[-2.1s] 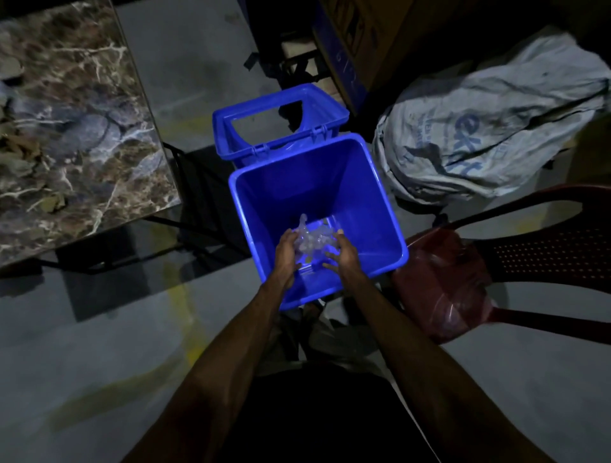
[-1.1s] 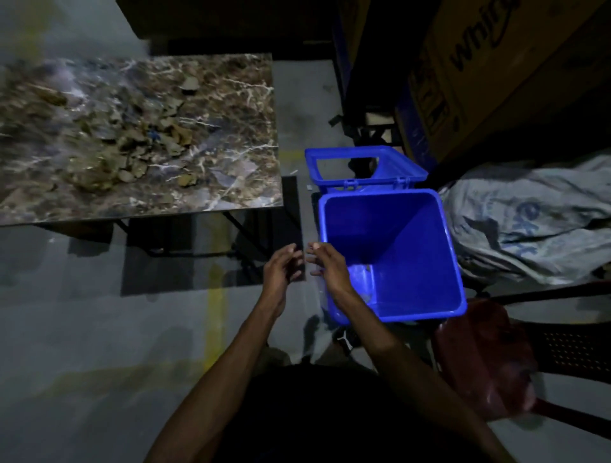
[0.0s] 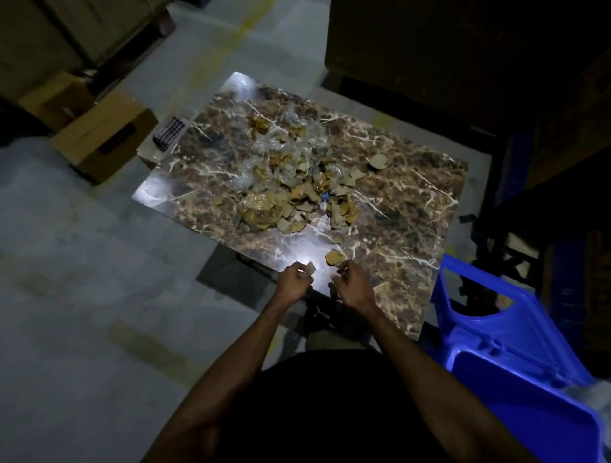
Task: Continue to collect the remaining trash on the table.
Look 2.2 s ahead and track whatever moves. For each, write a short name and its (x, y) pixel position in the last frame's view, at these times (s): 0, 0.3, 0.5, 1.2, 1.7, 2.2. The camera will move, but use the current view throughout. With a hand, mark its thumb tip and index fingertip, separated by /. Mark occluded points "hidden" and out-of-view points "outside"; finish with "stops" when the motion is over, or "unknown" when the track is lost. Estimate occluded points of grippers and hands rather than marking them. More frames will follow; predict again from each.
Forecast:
left hand: (309, 282)/(309, 278) (324, 260)/(326, 252) (323, 239)/(326, 235) (323, 221)/(324, 215) (324, 207)/(325, 197) (329, 206)/(327, 193)
right hand: (333, 276)/(338, 271) (330, 257)/(332, 248) (337, 239)/(335, 231) (353, 214)/(355, 209) (362, 187)/(366, 182) (351, 183)/(351, 182)

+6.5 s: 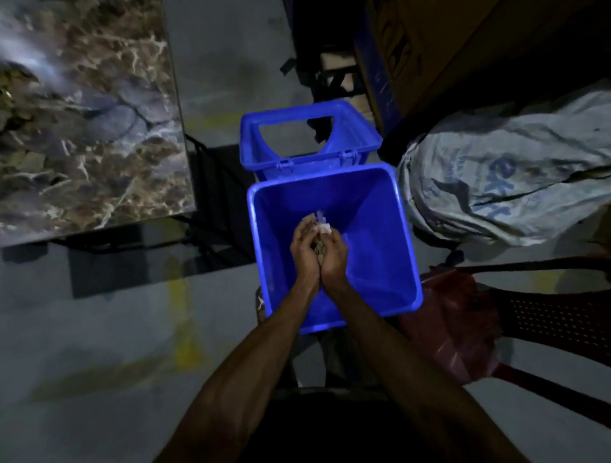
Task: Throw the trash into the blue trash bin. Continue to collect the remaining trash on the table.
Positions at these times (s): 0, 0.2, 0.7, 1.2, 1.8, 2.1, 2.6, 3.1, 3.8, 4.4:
handful of cardboard bits and wrappers: (320, 239) (323, 255) (322, 265) stops
left hand: (319, 231)/(314, 224) (322, 242)/(318, 234) (314, 248)/(311, 242) (320, 273)/(316, 260) (245, 348)/(241, 324) (169, 378)/(161, 357) (70, 348)/(62, 335) (0, 262)/outside outside outside
right hand: (319, 235)/(314, 235) (332, 240)/(327, 237) (354, 239)/(350, 237) (349, 273)/(347, 263) (254, 355)/(255, 326) (181, 374)/(177, 348) (77, 342)/(71, 320) (15, 249)/(12, 233) (8, 187)/(26, 171) outside

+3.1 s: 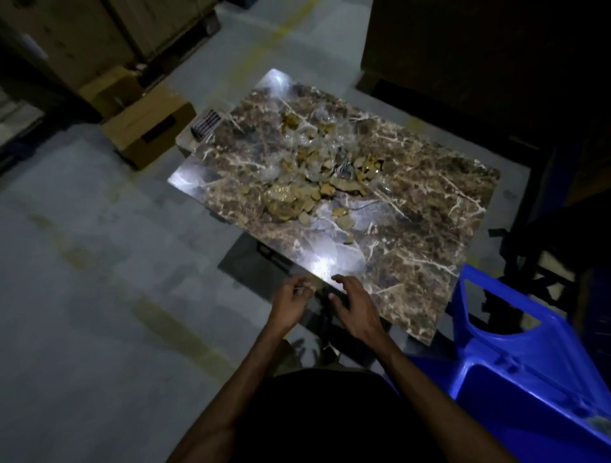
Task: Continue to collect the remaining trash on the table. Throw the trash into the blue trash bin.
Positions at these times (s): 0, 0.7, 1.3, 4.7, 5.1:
handful of brown tape and cardboard scraps: (286, 200) (286, 200) (300, 209) hidden hidden
left hand: (310, 289)/(312, 281) (307, 218)/(315, 215) (298, 223)/(286, 208) unknown
right hand: (331, 294)/(333, 279) (329, 231)/(340, 225) (302, 218)/(304, 215) unknown

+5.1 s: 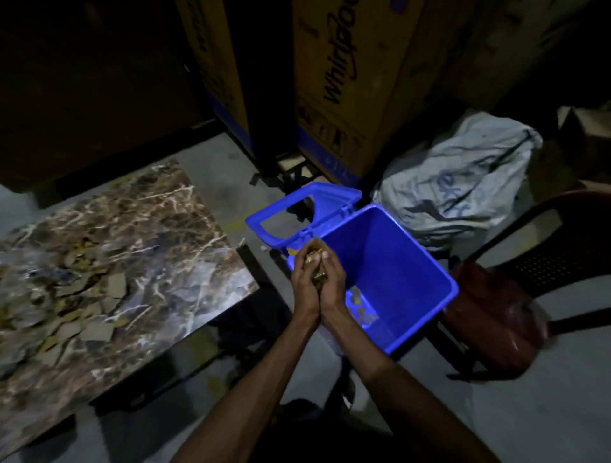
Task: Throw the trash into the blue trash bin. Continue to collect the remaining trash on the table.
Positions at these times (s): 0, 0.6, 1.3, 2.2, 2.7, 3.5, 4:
handful of brown tape and cardboard scraps: hidden (369, 271) (359, 303) (359, 303) hidden hidden hidden

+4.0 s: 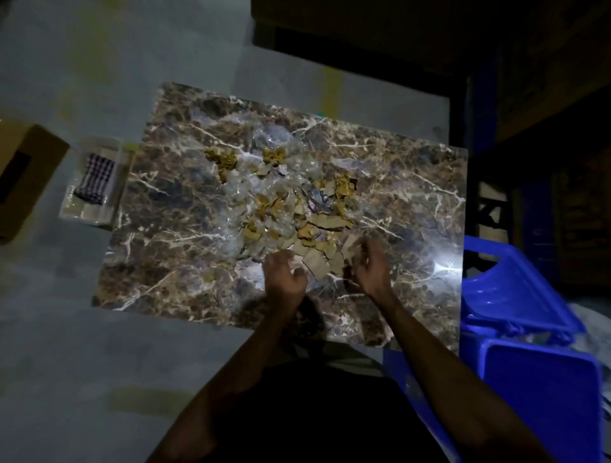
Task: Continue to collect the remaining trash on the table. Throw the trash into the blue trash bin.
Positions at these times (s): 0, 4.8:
handful of flat cardboard pieces: (323, 254) (539, 435)
left hand: (299, 274)/(294, 260) (529, 415)/(528, 406)

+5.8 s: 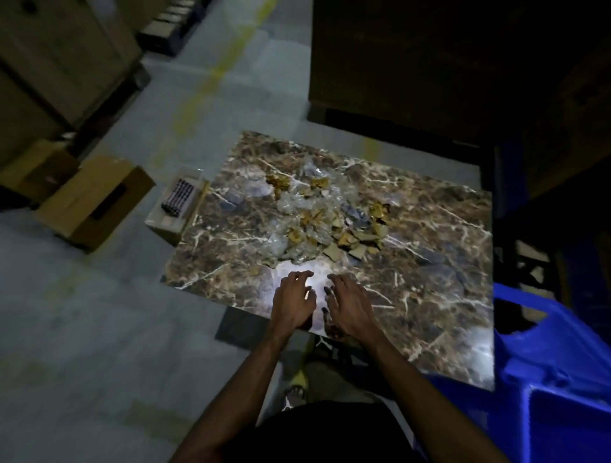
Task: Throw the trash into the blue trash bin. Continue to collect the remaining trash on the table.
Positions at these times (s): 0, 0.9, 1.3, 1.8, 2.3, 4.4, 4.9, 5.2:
handful of clear plastic and cardboard scraps: (320, 246) (316, 240) (321, 246) (333, 251) (342, 252) hidden hidden hidden
left hand: (310, 292)/(311, 277) (301, 253)/(284, 235) (309, 261)/(292, 239) (343, 278)/(319, 268) (346, 284)/(329, 279) unknown
right hand: (333, 298)/(334, 280) (336, 255)/(348, 239) (338, 258)/(349, 243) (374, 280)/(386, 272) (403, 300)/(417, 285) unknown

